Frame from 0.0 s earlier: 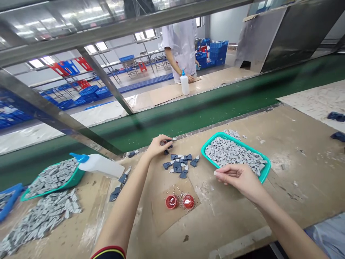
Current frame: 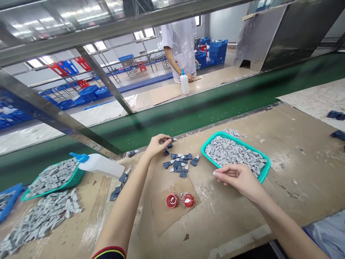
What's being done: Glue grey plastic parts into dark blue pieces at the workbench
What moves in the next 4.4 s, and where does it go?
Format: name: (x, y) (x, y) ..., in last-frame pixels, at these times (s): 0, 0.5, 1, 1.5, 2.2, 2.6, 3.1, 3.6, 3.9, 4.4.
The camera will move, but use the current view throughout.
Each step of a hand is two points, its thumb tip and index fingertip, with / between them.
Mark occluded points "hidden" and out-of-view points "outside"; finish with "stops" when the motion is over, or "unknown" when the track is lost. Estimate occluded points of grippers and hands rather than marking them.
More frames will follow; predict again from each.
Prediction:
dark blue piece with grey tip: hidden hidden (172, 142) (144, 163) (161, 216) (173, 224) (178, 225) (132, 204) (115, 196) hidden
small grey plastic part: (215, 173) (210, 182) (205, 185) (190, 203) (189, 208) (180, 224) (185, 224) hidden hidden hidden
bunch of dark blue pieces: (167, 144) (167, 142) (168, 154) stops
left hand: (170, 141)/(171, 139) (164, 135)/(163, 134) (178, 143)/(176, 141) (139, 162)/(146, 159) (159, 220)/(154, 210) (176, 227)/(168, 216) (181, 230)/(175, 215) (139, 205)/(118, 197) (129, 203)/(121, 186) (156, 153)/(153, 147)
right hand: (215, 175)/(215, 176) (210, 183)/(211, 183) (205, 187)/(207, 187) (189, 205)/(194, 202) (190, 210)/(193, 208) (180, 229)/(184, 222) (179, 229)/(184, 220) (223, 153)/(223, 153) (217, 154)/(220, 155) (224, 150)/(223, 149)

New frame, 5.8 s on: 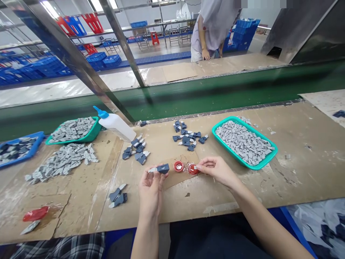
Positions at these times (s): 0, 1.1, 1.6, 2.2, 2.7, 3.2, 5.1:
dark blue piece with grey tip: (161, 169) (187, 168) hidden hidden hidden hidden hidden
dark blue piece with grey tip: hidden hidden hidden hidden (176, 124) (160, 133) hidden
small grey plastic part: hidden hidden hidden (233, 130) (216, 159) (194, 168) hidden
left hand: (157, 170)/(156, 168) (191, 176)/(185, 161) unknown
right hand: (196, 168)/(197, 168) (190, 174)/(192, 174) (228, 129)/(229, 129) (233, 135)/(232, 131) (217, 159)/(217, 159) (195, 168)/(197, 170) unknown

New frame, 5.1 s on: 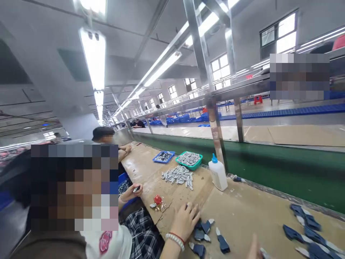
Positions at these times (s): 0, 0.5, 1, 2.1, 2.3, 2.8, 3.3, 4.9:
dark blue piece with grey tip: hidden hidden hidden (290, 198) (290, 198) (291, 216) outside (213, 240)

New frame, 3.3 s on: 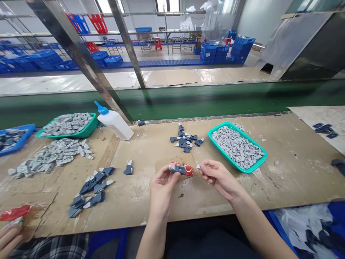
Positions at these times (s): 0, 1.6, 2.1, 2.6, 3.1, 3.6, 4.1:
dark blue piece with grey tip: (178, 169) (96, 212) (113, 195) (126, 181) stops
dark blue piece with grey tip: hidden hidden hidden hidden (161, 145) (157, 168) (168, 171)
small grey plastic part: hidden hidden hidden (242, 149) (200, 169) (190, 170) (193, 168)
left hand: (179, 172)/(175, 164) outside unknown

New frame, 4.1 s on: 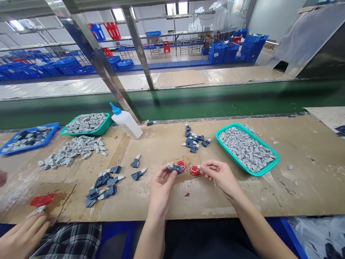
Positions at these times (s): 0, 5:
right hand: (201, 166)/(201, 169) outside

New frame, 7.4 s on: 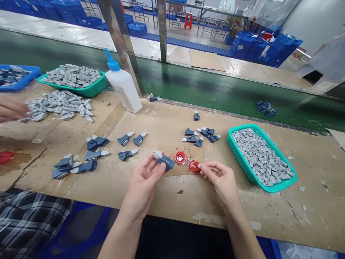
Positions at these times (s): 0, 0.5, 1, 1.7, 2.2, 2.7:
dark blue piece with grey tip: (165, 161) (171, 164) (198, 173) (201, 178) (193, 162) (121, 131)
small grey plastic part: (199, 165) (202, 166) (206, 175) (207, 184) hidden hidden
left hand: (166, 164)/(164, 152) (173, 168)/(169, 157) (201, 178)/(197, 168) (202, 182)/(201, 168) (195, 167)/(187, 147) (108, 139)/(119, 122)
right hand: (200, 166)/(200, 168) (205, 167)/(205, 169) (209, 175)/(210, 178) (205, 181)/(208, 176) (263, 162)/(260, 163) (255, 165)/(251, 164)

